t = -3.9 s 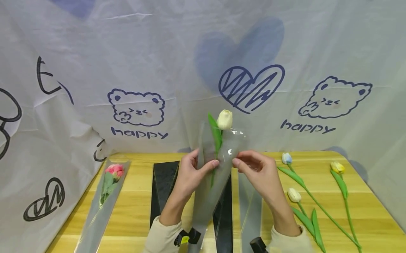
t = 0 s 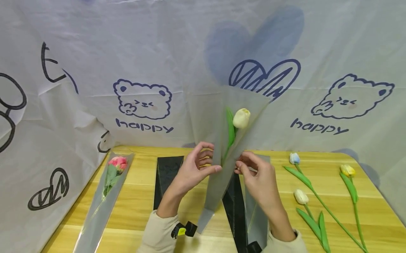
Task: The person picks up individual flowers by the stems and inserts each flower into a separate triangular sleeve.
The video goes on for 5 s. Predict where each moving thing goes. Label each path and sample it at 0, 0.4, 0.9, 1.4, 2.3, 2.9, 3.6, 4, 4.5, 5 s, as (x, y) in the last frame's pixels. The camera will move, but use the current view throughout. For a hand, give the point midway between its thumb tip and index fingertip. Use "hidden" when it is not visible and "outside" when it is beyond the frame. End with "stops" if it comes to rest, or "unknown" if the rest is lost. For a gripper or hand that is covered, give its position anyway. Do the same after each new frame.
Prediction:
cream tulip with one leaf: (231, 140) (227, 140) (177, 140) (147, 171) (145, 173) stops
gray translucent triangular sleeve: (222, 169) (222, 173) (175, 181) (140, 205) (136, 199) stops
black triangular sleeve: (162, 186) (162, 186) (162, 186) (162, 186) (162, 186) (183, 194) (185, 195) (182, 194) (178, 191) (182, 191)
pale blue tulip: (315, 193) (315, 193) (315, 193) (315, 193) (315, 193) (315, 193) (317, 193) (317, 192) (323, 167) (321, 150)
left hand: (215, 156) (219, 159) (174, 160) (143, 186) (171, 184) (182, 170) (185, 170) (184, 172) (186, 163) (192, 163)
right hand: (233, 159) (233, 158) (253, 152) (266, 154) (299, 156) (320, 182) (311, 195) (314, 193) (323, 175) (315, 157)

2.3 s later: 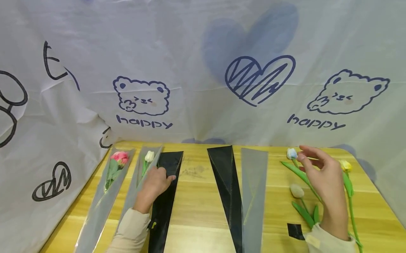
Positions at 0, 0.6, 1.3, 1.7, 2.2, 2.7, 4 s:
black triangular sleeve: (166, 197) (181, 186) (181, 186) (178, 186) (173, 182) (176, 181) (188, 185)
pale blue tulip: (308, 183) (308, 183) (308, 185) (307, 184) (312, 159) (305, 142) (273, 129)
left hand: (170, 178) (181, 165) (184, 165) (183, 167) (185, 158) (190, 158) (207, 165)
right hand: (293, 150) (315, 177) (307, 189) (309, 187) (318, 169) (310, 151) (279, 142)

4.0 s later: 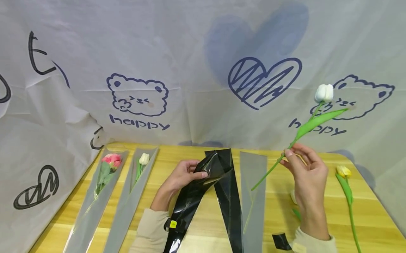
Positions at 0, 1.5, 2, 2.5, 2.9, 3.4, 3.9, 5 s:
black triangular sleeve: (190, 197) (194, 199) (195, 199) (196, 198) (197, 197) (198, 197) (201, 194) (207, 193)
pale blue tulip: (294, 143) (279, 142) (265, 145) (254, 151) (245, 160) (239, 169) stops
left hand: (205, 170) (213, 173) (215, 172) (217, 171) (219, 170) (221, 172) (223, 174) (224, 176)
right hand: (282, 148) (263, 149) (252, 153) (244, 159) (238, 164) (234, 169) stops

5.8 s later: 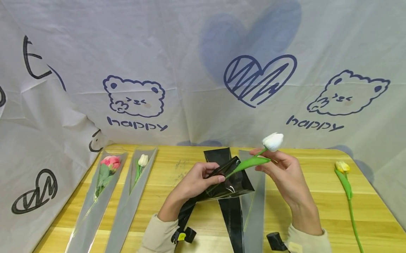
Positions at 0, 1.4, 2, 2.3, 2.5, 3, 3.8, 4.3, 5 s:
black triangular sleeve: (210, 192) (213, 191) (213, 189) (215, 190) (217, 187) (220, 182) (209, 179) (223, 182) (219, 176)
pale blue tulip: (240, 167) (233, 165) (230, 166) (235, 165) (242, 162) (237, 162) (226, 142) (229, 154) (223, 145)
left hand: (222, 176) (222, 173) (223, 172) (221, 176) (218, 177) (218, 174) (215, 161) (213, 158) (207, 153)
right hand: (252, 154) (239, 156) (237, 160) (245, 157) (253, 155) (249, 157) (244, 153) (245, 152) (234, 156)

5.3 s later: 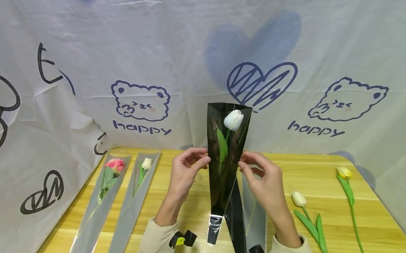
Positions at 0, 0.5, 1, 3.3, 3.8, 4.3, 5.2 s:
black triangular sleeve: (222, 176) (221, 171) (225, 172) (187, 189) stops
pale blue tulip: (223, 153) (222, 156) (223, 152) (189, 179) stops
black triangular sleeve: (235, 207) (235, 207) (235, 207) (225, 203) (214, 199) (212, 197) (221, 200)
cream tulip with two leaves: (314, 228) (314, 228) (314, 228) (314, 228) (327, 242) (319, 205) (304, 137)
left hand: (207, 154) (208, 156) (217, 163) (217, 176) (211, 168) (214, 163) (213, 168)
right hand: (237, 159) (236, 159) (240, 155) (324, 242) outside unknown

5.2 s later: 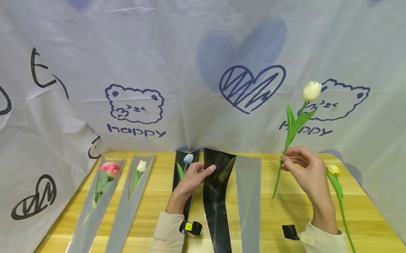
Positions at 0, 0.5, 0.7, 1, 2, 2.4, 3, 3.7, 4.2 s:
black triangular sleeve: (215, 198) (214, 202) (214, 203) (215, 204) (218, 203) (211, 203) (200, 203) (214, 185) (213, 186)
cream tulip with two leaves: (291, 135) (301, 131) (314, 129) (302, 130) (256, 154) (256, 162) (265, 158) (263, 160) (259, 156)
left hand: (207, 169) (219, 168) (221, 169) (224, 171) (230, 170) (231, 174) (228, 175) (228, 174) (224, 173)
right hand: (277, 154) (280, 147) (283, 145) (273, 146) (241, 164) (240, 166) (246, 164) (249, 163) (276, 150)

